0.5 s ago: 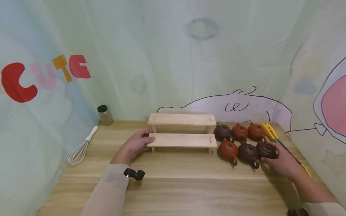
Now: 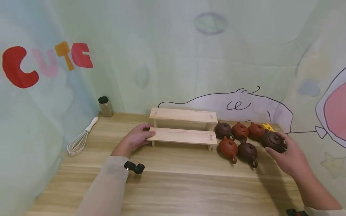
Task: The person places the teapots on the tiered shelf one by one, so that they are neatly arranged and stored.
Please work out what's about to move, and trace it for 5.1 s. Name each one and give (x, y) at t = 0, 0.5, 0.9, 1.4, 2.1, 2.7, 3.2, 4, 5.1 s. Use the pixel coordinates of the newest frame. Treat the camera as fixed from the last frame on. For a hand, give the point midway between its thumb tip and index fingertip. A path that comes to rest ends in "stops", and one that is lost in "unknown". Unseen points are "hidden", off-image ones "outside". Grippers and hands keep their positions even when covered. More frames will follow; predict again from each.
dark brown clay teapot: (273, 141) (219, 129) (187, 119) (170, 110) stops
dark brown clay teapot: (247, 152) (247, 152) (247, 152) (247, 152) (247, 152) (247, 152) (247, 152) (248, 151) (214, 127)
right hand: (261, 138) (211, 128) (180, 117) (163, 108) (169, 110) (207, 131) (238, 138) (239, 147) (206, 124)

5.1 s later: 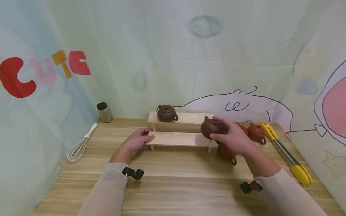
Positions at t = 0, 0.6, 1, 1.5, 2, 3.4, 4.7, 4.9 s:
dark brown clay teapot: (212, 128) (189, 113) stops
red clay teapot: (227, 152) (227, 152) (227, 152) (227, 152) (227, 152) (228, 145) (206, 114) (205, 114)
right hand: (204, 126) (181, 110) (180, 109) (193, 119) (217, 134) (220, 142) (198, 111) (199, 110)

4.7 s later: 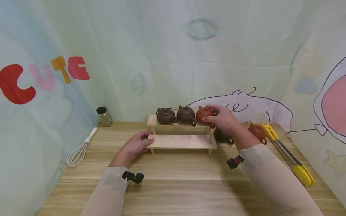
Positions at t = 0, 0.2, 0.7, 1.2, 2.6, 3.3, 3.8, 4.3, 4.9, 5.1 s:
red clay teapot: (257, 132) (257, 132) (257, 132) (257, 132) (261, 133) (218, 149) (180, 151) (165, 137) stops
right hand: (197, 113) (198, 112) (220, 121) (248, 131) (252, 129) (210, 146) (172, 148) (156, 135) (157, 136) (165, 134)

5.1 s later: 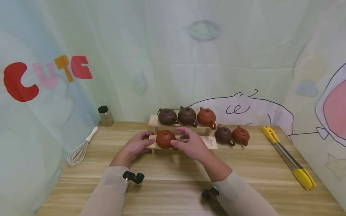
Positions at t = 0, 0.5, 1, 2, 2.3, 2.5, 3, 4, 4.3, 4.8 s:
red clay teapot: (241, 135) (241, 135) (241, 135) (241, 134) (244, 134) (245, 135) (226, 143) (188, 140) stops
right hand: (166, 135) (199, 135) (232, 126) (233, 130) (235, 129) (236, 131) (218, 139) (180, 136) (179, 135) (189, 136)

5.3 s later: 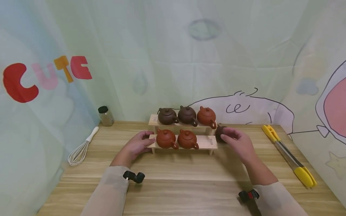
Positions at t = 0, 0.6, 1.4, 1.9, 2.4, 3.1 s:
dark brown clay teapot: (222, 134) (224, 135) (226, 133) (230, 129) (220, 130) (210, 141)
right hand: (215, 132) (218, 128) (219, 129) (223, 125) (215, 127) (204, 138)

